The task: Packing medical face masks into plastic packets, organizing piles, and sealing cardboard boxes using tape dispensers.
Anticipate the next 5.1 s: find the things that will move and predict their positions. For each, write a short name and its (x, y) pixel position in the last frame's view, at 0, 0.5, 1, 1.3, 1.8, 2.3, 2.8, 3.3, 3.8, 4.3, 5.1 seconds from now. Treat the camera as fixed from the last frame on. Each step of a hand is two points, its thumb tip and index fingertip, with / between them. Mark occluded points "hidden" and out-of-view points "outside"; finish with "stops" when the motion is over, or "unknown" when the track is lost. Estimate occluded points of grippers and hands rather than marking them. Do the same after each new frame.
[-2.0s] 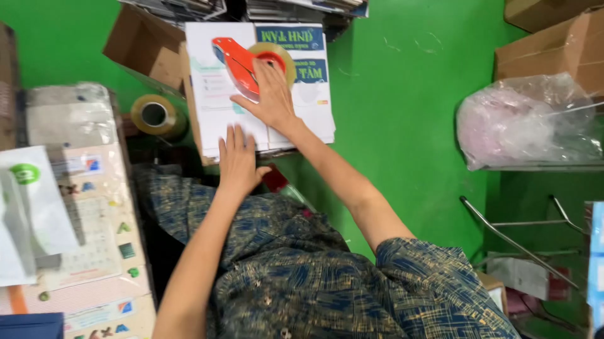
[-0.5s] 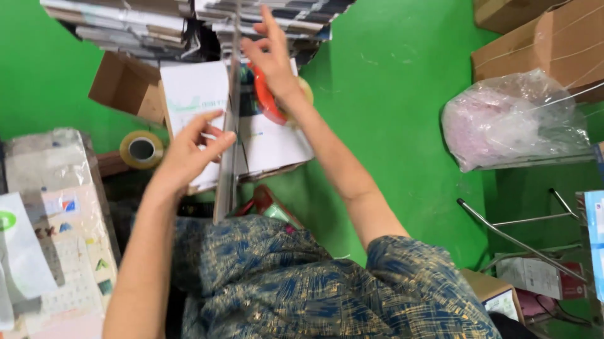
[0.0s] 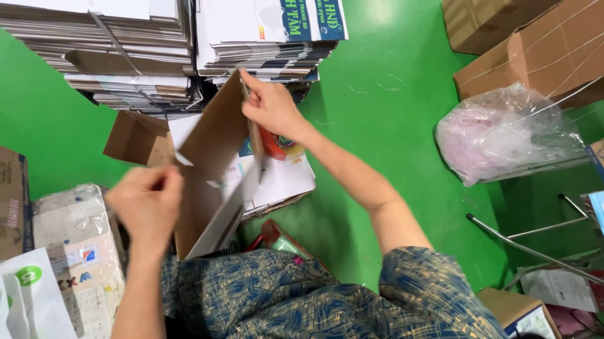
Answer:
orange tape dispenser: (281, 144) (281, 144) (281, 144) (270, 141) (271, 131) (166, 182) (157, 178) (189, 155) (183, 151) (158, 170) (186, 147)
white printed cardboard box: (217, 165) (215, 167) (212, 164) (215, 179) (212, 176) (215, 186) (225, 177) (226, 170) (200, 186) (205, 190) (218, 165)
left hand: (170, 168)/(168, 170) (211, 187)/(203, 151) (215, 172)/(121, 136) (198, 171)/(142, 144) (193, 170)/(148, 145) (186, 165)/(158, 147) (150, 167)/(165, 159) (152, 163)/(162, 151) (134, 151)/(161, 152) (148, 167)/(148, 170) (193, 186)/(156, 161)
right hand: (247, 106)/(241, 69) (219, 167)/(204, 148) (224, 126)/(217, 104) (271, 142)/(267, 134) (275, 140)/(287, 120) (221, 142)/(223, 145) (173, 148)/(199, 147) (185, 141)/(215, 137) (236, 118)/(230, 122) (189, 144)/(202, 144) (169, 143)/(202, 138)

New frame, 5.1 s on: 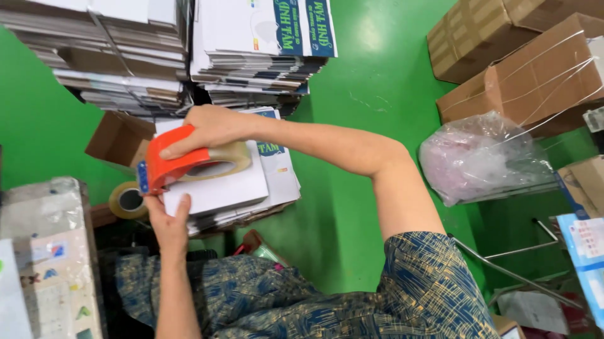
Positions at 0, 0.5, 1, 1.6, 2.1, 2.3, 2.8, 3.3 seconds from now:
orange tape dispenser: (192, 158) (308, 128) (287, 130) (264, 142) stops
white printed cardboard box: (215, 179) (191, 167) (207, 158) (187, 154) (169, 142) (192, 140) stops
left hand: (187, 200)/(150, 173) (162, 192)/(125, 173) (202, 197)/(187, 160) (198, 206)/(168, 162) (184, 239)/(162, 222) outside outside outside
right hand: (171, 154)/(201, 151) (323, 121)/(317, 117) (265, 155)/(278, 140) (234, 120)/(219, 113) (201, 168)/(204, 153) (206, 171)/(196, 155) (115, 202)/(92, 185) outside

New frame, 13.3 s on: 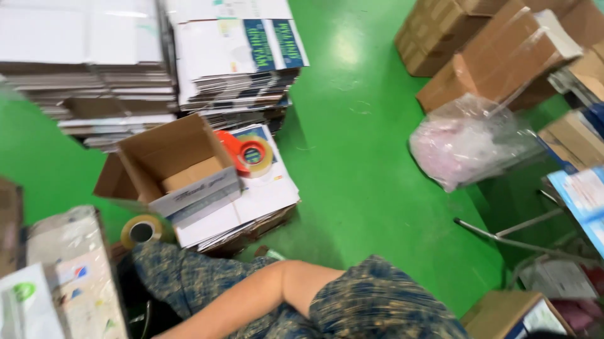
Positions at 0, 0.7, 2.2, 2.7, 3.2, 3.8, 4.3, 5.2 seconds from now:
blue and white mask packet: hidden (54, 327) outside outside stops
left hand: (151, 318)/(105, 302) outside unknown
right hand: (111, 326)/(115, 316) outside outside outside outside outside outside outside

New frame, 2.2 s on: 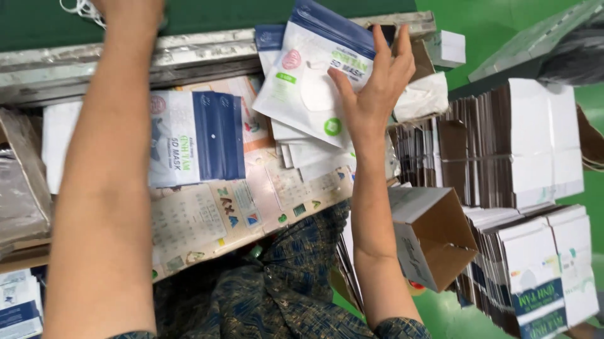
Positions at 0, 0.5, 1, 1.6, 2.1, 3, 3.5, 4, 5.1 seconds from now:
blue and white mask packet: (316, 77) (276, 73) stops
stack of white face masks: hidden (251, 126) (251, 156) (255, 199) (293, 159) (250, 158) (281, 175) hidden hidden
blue and white mask packet: (160, 137) (160, 137) (160, 137) (160, 137) (165, 153) (197, 174) (293, 205) (267, 199) (335, 60)
right hand: (331, 73)/(379, 32) (275, 124)/(289, 81) (286, 181)/(299, 146) (238, 200)/(242, 156) (275, 178)/(280, 167) (239, 177)/(250, 151) (283, 202)/(285, 190) (262, 227)/(262, 219) (332, 80)/(367, 37)

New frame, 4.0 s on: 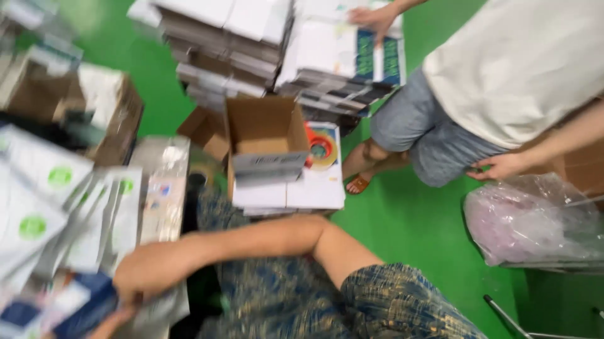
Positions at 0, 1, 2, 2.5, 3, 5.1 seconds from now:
blue and white mask packet: (94, 301) outside (6, 205) hidden hidden hidden
stack of white face masks: hidden hidden (107, 262) (36, 319) (83, 307) hidden
right hand: (144, 306)/(140, 301) (20, 167)/outside (119, 256)/(109, 243) (83, 295)/(76, 241) (124, 312)/(80, 293) (128, 250)/(113, 234)

